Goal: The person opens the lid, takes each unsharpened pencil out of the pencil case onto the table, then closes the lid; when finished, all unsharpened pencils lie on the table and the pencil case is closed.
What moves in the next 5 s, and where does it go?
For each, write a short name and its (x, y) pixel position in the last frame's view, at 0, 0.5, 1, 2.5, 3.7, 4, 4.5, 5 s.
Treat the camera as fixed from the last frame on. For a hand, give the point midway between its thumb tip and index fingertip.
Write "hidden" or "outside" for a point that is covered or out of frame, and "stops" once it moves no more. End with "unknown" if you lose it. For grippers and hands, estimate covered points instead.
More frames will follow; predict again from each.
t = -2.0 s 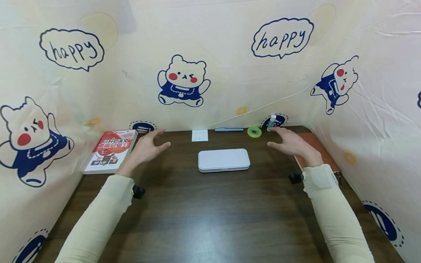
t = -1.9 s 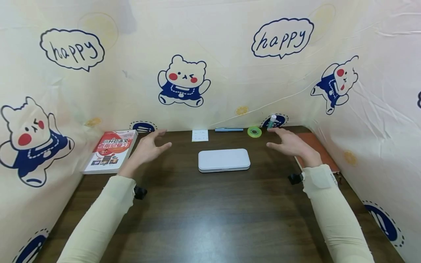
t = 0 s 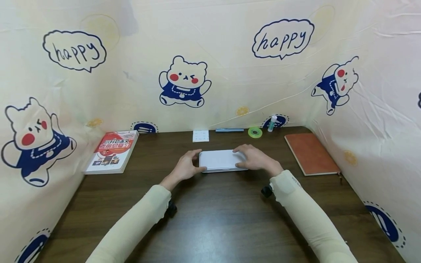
right hand: (227, 158) (223, 161) (222, 162) (221, 163) (222, 160) (222, 158) (226, 150) (235, 144)

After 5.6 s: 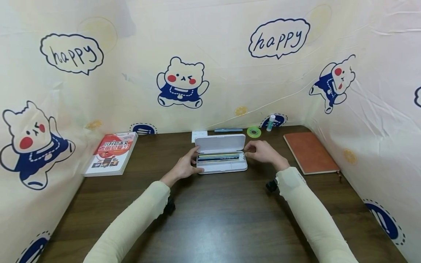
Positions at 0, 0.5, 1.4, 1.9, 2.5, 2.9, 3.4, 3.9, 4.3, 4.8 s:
right hand: (239, 153) (231, 158) (229, 161) (228, 160) (228, 160) (227, 161) (226, 159) (225, 159) (227, 161) (230, 157)

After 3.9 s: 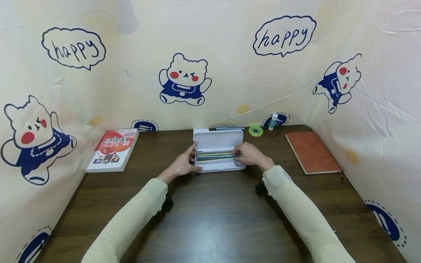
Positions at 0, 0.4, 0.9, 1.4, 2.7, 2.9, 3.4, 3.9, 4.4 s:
yellow unsharpened pencil: (218, 154) (218, 154) (218, 153) (231, 151) (260, 150) stops
right hand: (227, 158) (228, 159) (231, 155) (244, 150) (270, 150) (270, 151) (270, 154) (266, 151) (251, 150)

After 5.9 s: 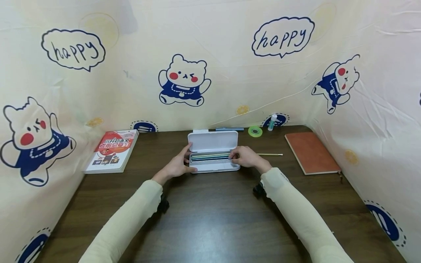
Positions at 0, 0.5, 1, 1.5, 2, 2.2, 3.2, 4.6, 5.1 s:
dark green unsharpened pencil: hidden (212, 157) (212, 156) (216, 155) (231, 152) (237, 151) (259, 154) (264, 155) (264, 155)
right hand: (224, 160) (224, 159) (224, 159) (229, 156) (243, 152) (250, 152) (270, 156) (250, 151) (234, 153)

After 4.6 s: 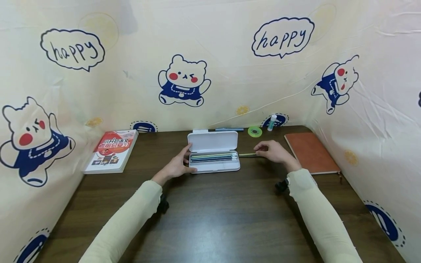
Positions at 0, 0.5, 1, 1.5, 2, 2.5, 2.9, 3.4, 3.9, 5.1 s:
dark blue unsharpened pencil: hidden hidden hidden hidden (212, 159) (211, 159) (212, 158) (221, 156) (241, 152) (259, 157)
right hand: (249, 151) (233, 153) (227, 156) (224, 158) (224, 160) (223, 160) (225, 159) (235, 154) (254, 151) (271, 158)

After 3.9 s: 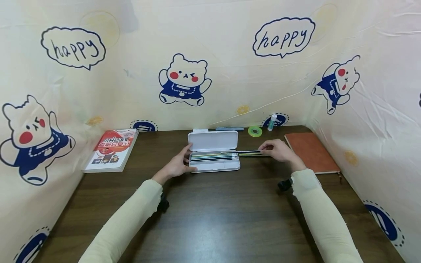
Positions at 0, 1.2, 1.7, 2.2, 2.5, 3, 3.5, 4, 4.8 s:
dark blue unsharpened pencil: (242, 151) (260, 157) stops
right hand: (254, 151) (271, 158) (270, 158) (261, 154) (254, 152) (236, 153) (226, 155) (224, 158) (224, 159)

